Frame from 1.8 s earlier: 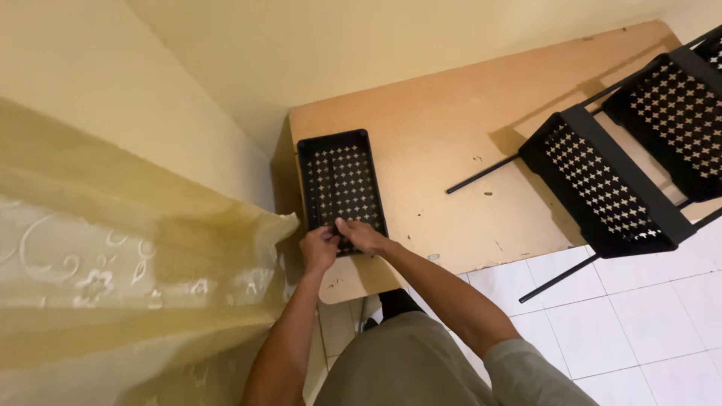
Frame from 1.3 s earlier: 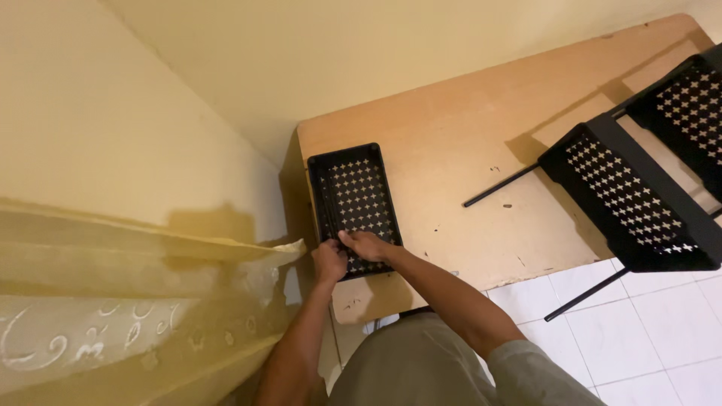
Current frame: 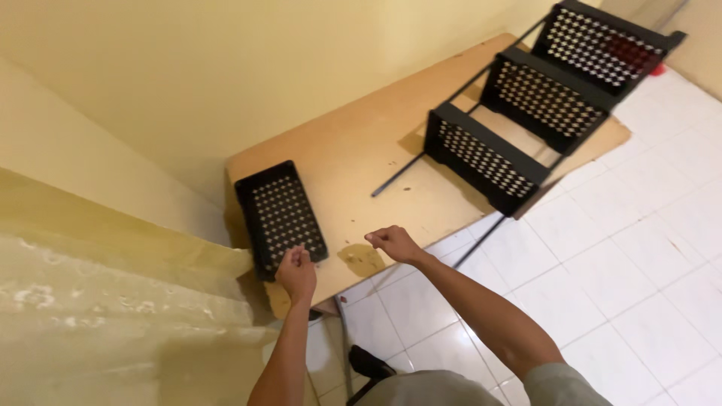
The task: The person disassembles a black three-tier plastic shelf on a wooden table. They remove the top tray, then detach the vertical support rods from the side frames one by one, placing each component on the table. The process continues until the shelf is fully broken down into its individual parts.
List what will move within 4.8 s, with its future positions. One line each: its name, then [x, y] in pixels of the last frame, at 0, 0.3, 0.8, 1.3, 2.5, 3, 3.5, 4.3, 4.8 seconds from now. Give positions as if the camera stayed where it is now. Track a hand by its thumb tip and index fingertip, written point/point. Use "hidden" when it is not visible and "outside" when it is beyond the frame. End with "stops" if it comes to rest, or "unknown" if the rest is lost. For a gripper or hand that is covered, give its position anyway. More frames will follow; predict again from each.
black three-tier wheeled shelf: [547, 104] [547, 104] [547, 104] [547, 104] [544, 84] [568, 73] [570, 61] [526, 53] [536, 45]
left hand: [304, 252]/[302, 248] [367, 276]/[365, 275] [469, 254]/[455, 242] [528, 209]/[495, 193] [514, 196]/[509, 197] [521, 173]/[513, 171] [498, 136]/[477, 132] [452, 93]/[428, 87] [466, 75]/[456, 70]
right hand: [369, 237]/[374, 245] [457, 258]/[449, 264] [556, 258]/[545, 260] [597, 204]/[596, 206] [584, 130]/[586, 111] [591, 108]/[605, 85] [584, 60]/[592, 39] [526, 28]/[535, 16] [526, 17]/outside

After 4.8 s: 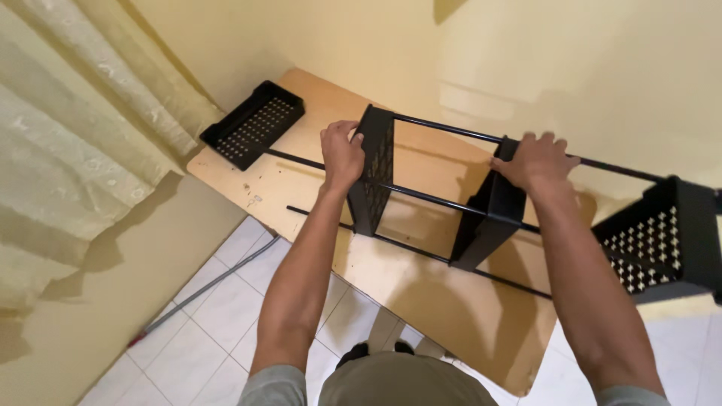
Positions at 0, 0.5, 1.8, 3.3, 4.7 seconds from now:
left hand: [359, 134]/[355, 122] [314, 172]/[312, 165] [319, 162]/[323, 161] [311, 159]/[316, 152] [312, 155]/[313, 151]
right hand: [490, 163]/[529, 142] [388, 138]/[391, 135] [347, 181]/[346, 168] [335, 173]/[342, 165] [332, 170]/[343, 169]

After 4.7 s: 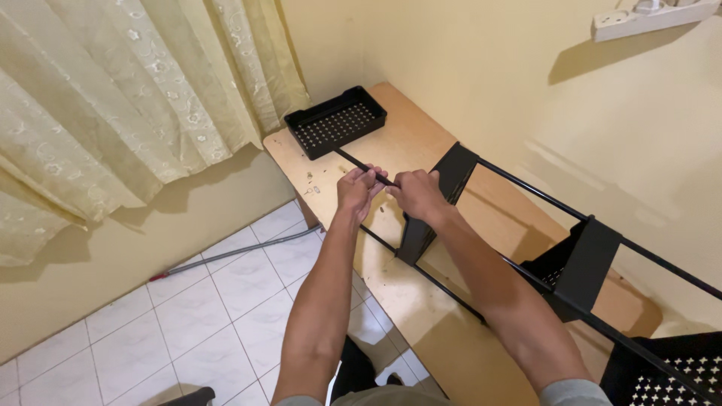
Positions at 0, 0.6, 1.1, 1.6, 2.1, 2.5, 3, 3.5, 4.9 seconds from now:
black three-tier wheeled shelf: [558, 276] [562, 276] [560, 275] [559, 274] [561, 273] [561, 270] [556, 273] [511, 252] [511, 252]
black support rod: [365, 168] [365, 167] [365, 168] [367, 171] [366, 171] [363, 172] [345, 173] [331, 210] [264, 150]
left hand: [372, 170]/[374, 167] [371, 170]/[372, 167] [373, 168]/[375, 169] [374, 166]/[375, 170] [373, 163]/[374, 165] [369, 169]/[366, 164] [349, 165]/[344, 171] [269, 202]/[268, 184] [252, 180]/[256, 156]
right hand: [388, 191]/[398, 193] [391, 189]/[399, 194] [390, 189]/[399, 194] [386, 193]/[399, 191] [390, 195]/[402, 192] [391, 191]/[398, 193] [377, 203]/[380, 189] [373, 216]/[369, 210] [273, 174]/[284, 157]

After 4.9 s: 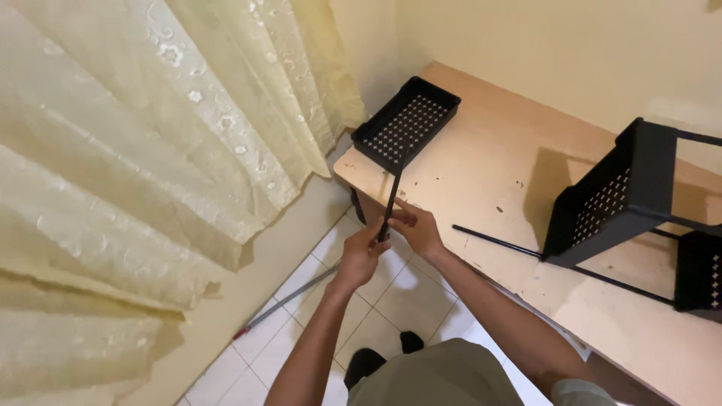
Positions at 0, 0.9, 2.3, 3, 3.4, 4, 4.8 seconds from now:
black support rod: [390, 205] [365, 187] [388, 123] [391, 123] [392, 115] [395, 120] [395, 120]
left hand: [388, 242]/[384, 214] [343, 202]/[350, 186] [369, 134]/[370, 129] [368, 136]/[369, 135] [374, 129]/[372, 127] [379, 165]/[382, 162] [440, 250]/[442, 242]
right hand: [393, 223]/[395, 199] [356, 197]/[364, 186] [379, 144]/[383, 140] [384, 136]/[386, 133] [400, 142]/[402, 142] [439, 234]/[439, 233] [510, 354]/[509, 350]

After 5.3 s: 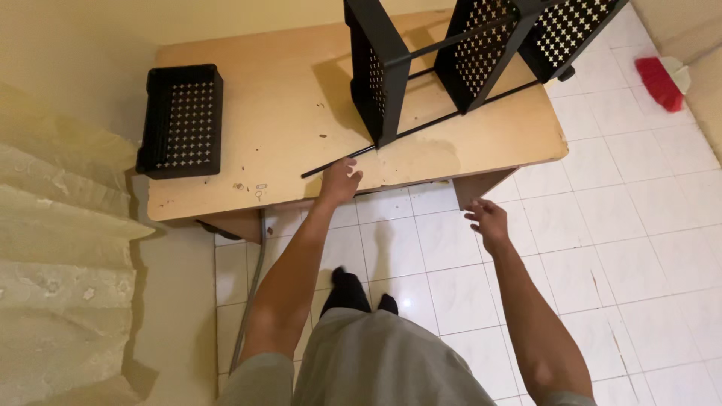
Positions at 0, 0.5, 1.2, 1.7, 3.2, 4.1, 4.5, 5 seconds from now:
black three-tier wheeled shelf: [483, 47] [486, 32] [476, 35] [485, 27] [471, 62] [475, 47] [472, 42] [469, 43]
black support rod: [337, 162] [337, 162] [337, 162] [337, 162] [337, 162] [337, 162] [299, 146] [291, 145]
left hand: [360, 172]/[353, 161] [391, 136]/[376, 121] [387, 124]/[380, 134] [383, 110]/[382, 114] [352, 85]/[348, 78] [299, 153]/[305, 152] [298, 148]/[297, 142] [297, 143]/[296, 137]
right hand: [474, 204]/[472, 202] [484, 132]/[487, 127] [479, 72]/[498, 49] [488, 57]/[508, 38] [454, 45]/[476, 49] [377, 85]/[375, 81] [349, 138]/[338, 121] [341, 132]/[345, 130]

